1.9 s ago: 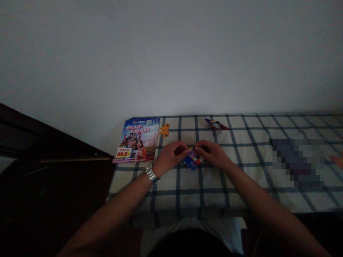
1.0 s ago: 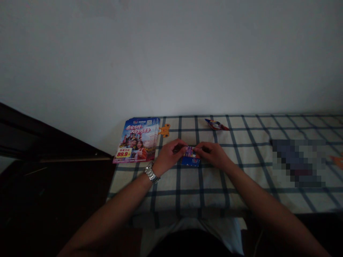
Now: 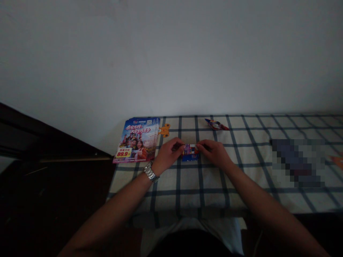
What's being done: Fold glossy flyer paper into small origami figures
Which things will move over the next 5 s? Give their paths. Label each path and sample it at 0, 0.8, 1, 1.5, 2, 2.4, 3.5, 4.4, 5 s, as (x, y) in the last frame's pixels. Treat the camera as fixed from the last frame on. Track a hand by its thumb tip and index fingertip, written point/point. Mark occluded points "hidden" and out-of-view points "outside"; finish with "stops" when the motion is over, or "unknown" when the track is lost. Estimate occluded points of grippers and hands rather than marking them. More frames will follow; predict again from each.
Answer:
left hand: (185, 147)/(184, 147) (186, 153)/(190, 153) (186, 156)/(191, 154) (187, 156)/(191, 151) (188, 154)/(188, 147) (189, 154)/(188, 147) (189, 158)/(190, 154) (188, 155)/(188, 151) (188, 153)/(186, 151)
right hand: (198, 146)/(196, 148) (197, 147)/(195, 147) (197, 147)/(195, 147) (196, 148)/(194, 147) (194, 153)/(189, 151) (193, 155)/(189, 153) (196, 157)/(191, 153) (197, 152)/(194, 152) (197, 150)/(195, 150)

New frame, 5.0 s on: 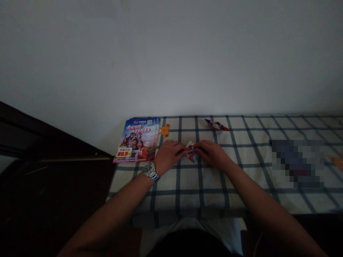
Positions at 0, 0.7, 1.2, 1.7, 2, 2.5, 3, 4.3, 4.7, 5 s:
left hand: (188, 153)/(186, 151) (187, 150)/(185, 149) (188, 150)/(188, 149) (189, 152)/(188, 150) (189, 152)/(188, 150) (189, 152)/(188, 148) (189, 150)/(189, 147) (186, 145)/(186, 146) stops
right hand: (197, 151)/(194, 150) (196, 148)/(193, 143) (195, 148)/(191, 146) (193, 149)/(191, 147) (193, 150)/(191, 142) (194, 151)/(194, 146) (194, 151)/(198, 145) stops

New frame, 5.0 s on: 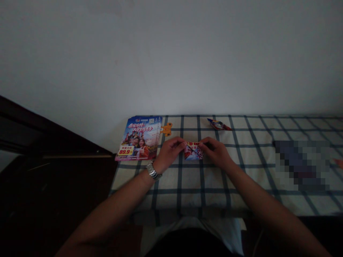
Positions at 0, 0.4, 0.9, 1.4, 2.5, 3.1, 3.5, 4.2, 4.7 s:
left hand: (187, 143)/(187, 147) (186, 143)/(188, 145) (190, 146)/(189, 146) (190, 148)/(188, 149) (190, 149)/(187, 149) (193, 153)/(190, 152) (191, 151)/(190, 151) (188, 146)/(186, 146) (187, 145)/(185, 145)

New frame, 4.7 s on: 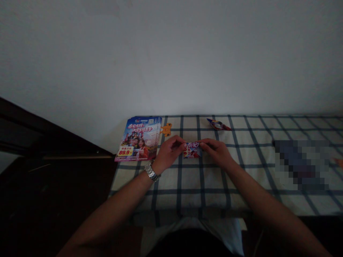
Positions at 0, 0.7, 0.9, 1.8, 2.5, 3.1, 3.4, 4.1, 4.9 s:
partly folded colorful flyer paper: (191, 150) (192, 151) (193, 151) (193, 152) (195, 153) (196, 152) (198, 148) stops
left hand: (186, 146)/(185, 145) (187, 146)/(185, 146) (188, 147)/(187, 147) (188, 147)/(186, 146) (188, 147)/(188, 147) (190, 147)/(189, 147) (194, 151)/(191, 143) (192, 154)/(191, 150) (192, 152)/(189, 150)
right hand: (200, 145)/(196, 145) (198, 148)/(195, 146) (197, 149)/(195, 149) (196, 151)/(196, 150) (195, 153)/(196, 150) (194, 153)/(199, 153) (196, 149)/(201, 150) (194, 153)/(196, 150) (196, 149)/(199, 148)

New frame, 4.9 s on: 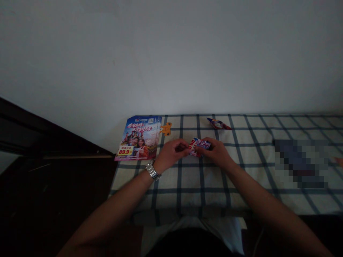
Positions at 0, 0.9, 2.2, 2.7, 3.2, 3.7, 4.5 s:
partly folded colorful flyer paper: (198, 146) (194, 151) (191, 150) (189, 150) (189, 152) (190, 147) (191, 147)
left hand: (192, 151)/(189, 149) (190, 148)/(189, 144) (186, 146)/(186, 143) (185, 146)/(185, 143) (188, 149)/(189, 146) (189, 154)/(189, 148) (188, 153)/(189, 149)
right hand: (196, 148)/(199, 148) (197, 148)/(195, 150) (199, 145)/(197, 140) (197, 150)/(192, 147) (195, 153)/(190, 151) (197, 151)/(192, 147) (199, 151)/(193, 148)

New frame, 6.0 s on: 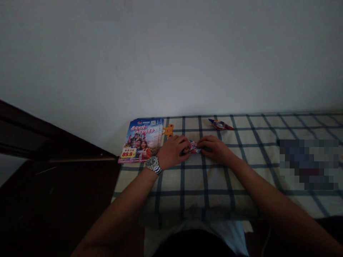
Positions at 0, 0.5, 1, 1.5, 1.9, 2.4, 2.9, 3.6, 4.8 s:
left hand: (190, 153)/(191, 149) (189, 153)/(191, 148) (189, 147)/(190, 145) (190, 145)/(189, 143) (189, 145)/(188, 143) (190, 147)/(190, 141) (190, 147)/(190, 140) (189, 146)/(189, 144) (188, 149)/(191, 146)
right hand: (201, 150)/(196, 148) (201, 150)/(197, 149) (202, 146)/(199, 145) (202, 145)/(199, 142) (200, 146)/(197, 140) (199, 147)/(196, 138) (200, 146)/(196, 139) (200, 147)/(196, 141) (201, 147)/(197, 145)

